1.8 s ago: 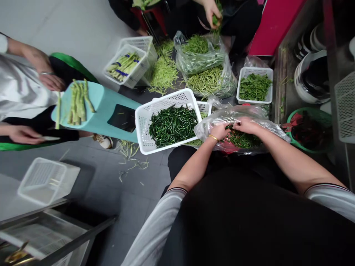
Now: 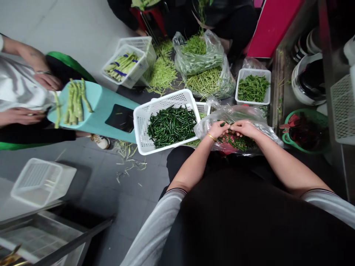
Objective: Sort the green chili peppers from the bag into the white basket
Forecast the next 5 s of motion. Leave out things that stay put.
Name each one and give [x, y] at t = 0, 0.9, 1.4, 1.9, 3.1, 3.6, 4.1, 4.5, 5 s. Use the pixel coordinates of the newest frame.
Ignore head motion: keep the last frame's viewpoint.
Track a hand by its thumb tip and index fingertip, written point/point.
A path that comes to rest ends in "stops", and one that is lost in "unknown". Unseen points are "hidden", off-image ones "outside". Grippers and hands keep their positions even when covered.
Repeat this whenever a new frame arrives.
handful of green chilies: [223, 125] [226, 126] [220, 133] hidden [217, 126] [217, 126] [218, 127] [218, 131] [226, 126]
left hand: [233, 125]/[227, 128] [233, 123]/[228, 130] [224, 119]/[223, 125] [212, 109]/[212, 111] [226, 111]/[222, 121] [235, 126]/[229, 128] [223, 109]/[220, 120] [230, 118]/[222, 123] [238, 130]/[230, 132]
right hand: [231, 127]/[232, 130] [234, 131]/[234, 133] [225, 133]/[222, 128] unknown

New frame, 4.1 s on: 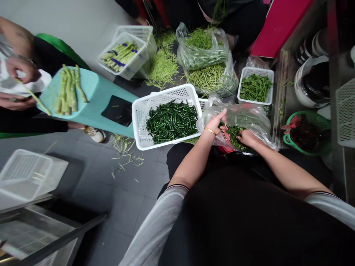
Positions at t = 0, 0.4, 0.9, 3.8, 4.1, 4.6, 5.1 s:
clear plastic bag of green chilies: [237, 129] [237, 129] [237, 129] [246, 122] [244, 120] [253, 118] [239, 126]
handful of green chilies: [221, 124] [222, 128] [230, 124] hidden hidden [211, 112] [221, 122]
left hand: [228, 106]/[224, 117] [235, 115]/[226, 121] [242, 128]/[233, 130] [229, 100]/[225, 100] [223, 102]/[223, 102] [225, 117]/[221, 109] [215, 142]/[216, 140]
right hand: [238, 137]/[241, 138] [237, 134]/[236, 133] [235, 121]/[237, 127] [230, 115]/[227, 112] [224, 129]/[222, 128] [239, 118]/[238, 120] [231, 139]/[233, 139]

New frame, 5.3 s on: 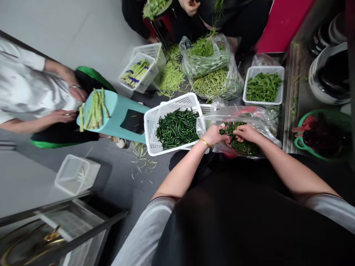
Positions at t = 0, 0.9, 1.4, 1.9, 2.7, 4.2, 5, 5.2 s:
handful of green chilies: [223, 132] [216, 134] [227, 132] [218, 128] [219, 128] [223, 126] [221, 127] [220, 133]
left hand: [228, 139]/[226, 137] [223, 125]/[219, 129] [239, 136]/[232, 133] [228, 132]/[222, 129] [228, 130]/[224, 130] [234, 129]/[228, 128] [231, 126]/[227, 129] [227, 123]/[224, 127]
right hand: [230, 132]/[236, 136] [238, 135]/[240, 134] [234, 129]/[237, 131] [227, 125]/[227, 124] unknown

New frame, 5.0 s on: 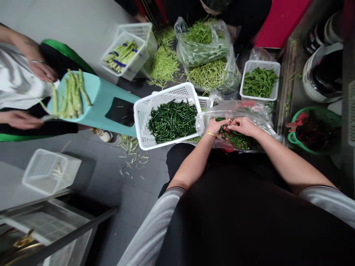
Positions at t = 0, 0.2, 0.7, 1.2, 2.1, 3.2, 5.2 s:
handful of green chilies: [221, 120] [220, 126] [219, 120] [222, 126] [217, 122] [158, 112] hidden
left hand: [232, 119]/[226, 122] [228, 117]/[224, 121] [224, 124]/[222, 121] [228, 118]/[227, 121] [225, 124]/[222, 119] [167, 112]/[161, 109] [244, 142]/[245, 134]
right hand: [227, 128]/[234, 131] [228, 129]/[232, 136] [229, 131]/[228, 130] [225, 126]/[231, 134] [221, 121]/[224, 121] [229, 119]/[227, 118] unknown

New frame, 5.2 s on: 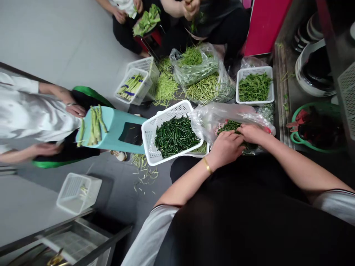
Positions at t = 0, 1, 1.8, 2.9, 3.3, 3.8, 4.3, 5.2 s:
handful of green chilies: hidden hidden [210, 126] [218, 131] [211, 131] [213, 126] [213, 129] [213, 130]
left hand: [237, 149]/[238, 142] [232, 140]/[230, 140] [219, 128]/[215, 128] [230, 136]/[225, 134] [216, 119]/[215, 124] [222, 125]/[218, 127] [223, 129]/[218, 129] [221, 130]/[218, 133]

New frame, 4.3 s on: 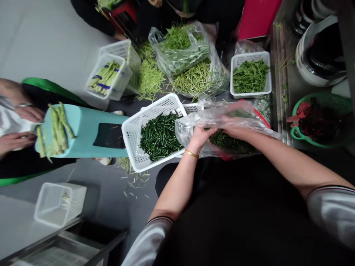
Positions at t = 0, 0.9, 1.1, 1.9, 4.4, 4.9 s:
handful of green chilies: [207, 129] [206, 131] [206, 133] hidden [197, 135] [209, 133]
left hand: [218, 129]/[213, 129] [216, 132]/[213, 134] [219, 135]/[215, 136] [215, 121]/[213, 118] [207, 126]/[200, 130] [219, 126]/[216, 130]

